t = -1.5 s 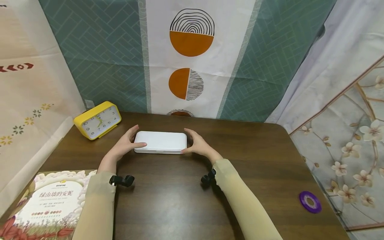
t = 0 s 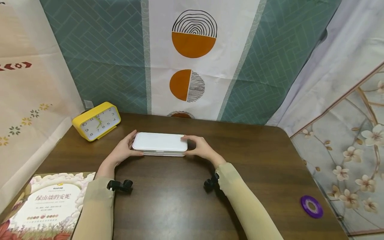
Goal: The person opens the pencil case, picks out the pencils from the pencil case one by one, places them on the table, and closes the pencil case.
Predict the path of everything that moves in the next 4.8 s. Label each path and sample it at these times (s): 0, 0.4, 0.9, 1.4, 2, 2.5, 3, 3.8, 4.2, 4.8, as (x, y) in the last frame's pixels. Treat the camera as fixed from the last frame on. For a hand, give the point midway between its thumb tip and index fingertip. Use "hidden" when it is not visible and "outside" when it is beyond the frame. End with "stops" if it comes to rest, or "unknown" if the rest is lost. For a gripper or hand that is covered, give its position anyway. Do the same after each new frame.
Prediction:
right hand: (180, 147) (180, 145) (182, 134) (183, 120) (184, 117) (184, 118) (184, 117) (178, 135) (175, 140) (176, 141)

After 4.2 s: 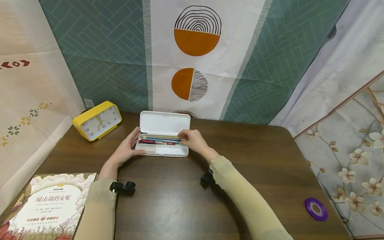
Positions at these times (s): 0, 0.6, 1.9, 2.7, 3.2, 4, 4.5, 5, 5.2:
dark blue pencil: (164, 140) (164, 140) (164, 139) (164, 139) (165, 139) (175, 129) (194, 133) (207, 136) (211, 137)
right hand: (177, 140) (178, 141) (177, 141) (177, 139) (178, 137) (192, 129) (208, 131) (222, 135) (224, 137)

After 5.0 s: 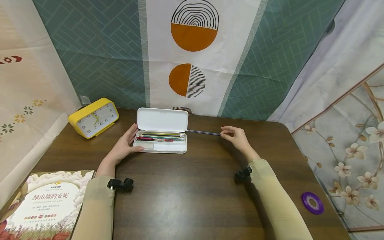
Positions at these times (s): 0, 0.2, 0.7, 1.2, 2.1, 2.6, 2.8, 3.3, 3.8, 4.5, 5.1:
dark blue pencil: (205, 133) (209, 134) (213, 137) stops
right hand: (220, 132) (222, 133) (225, 136) (224, 138) (222, 137) (207, 127) (196, 126) (178, 130) (173, 136) stops

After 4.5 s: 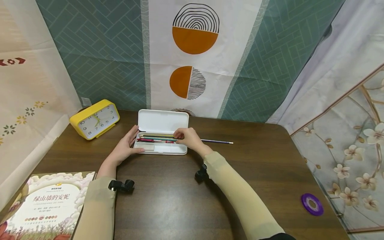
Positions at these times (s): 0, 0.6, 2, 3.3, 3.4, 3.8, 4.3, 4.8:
teal pencil: (162, 138) (162, 137) (196, 131) (214, 142) stops
right hand: (173, 140) (172, 139) (208, 131) (224, 142) stops

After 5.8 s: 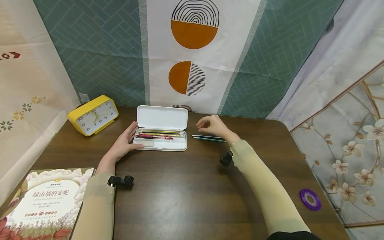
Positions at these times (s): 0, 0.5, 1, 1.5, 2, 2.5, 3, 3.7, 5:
right hand: (197, 128) (178, 128) (173, 133) stops

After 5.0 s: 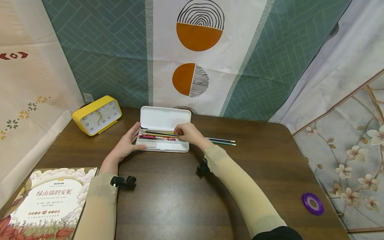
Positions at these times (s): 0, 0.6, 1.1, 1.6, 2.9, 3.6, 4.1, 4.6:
dark green pencil: (164, 133) (165, 134) (171, 130) (191, 126) (215, 143) stops
right hand: (174, 136) (175, 134) (186, 130) (204, 127) (225, 144) stops

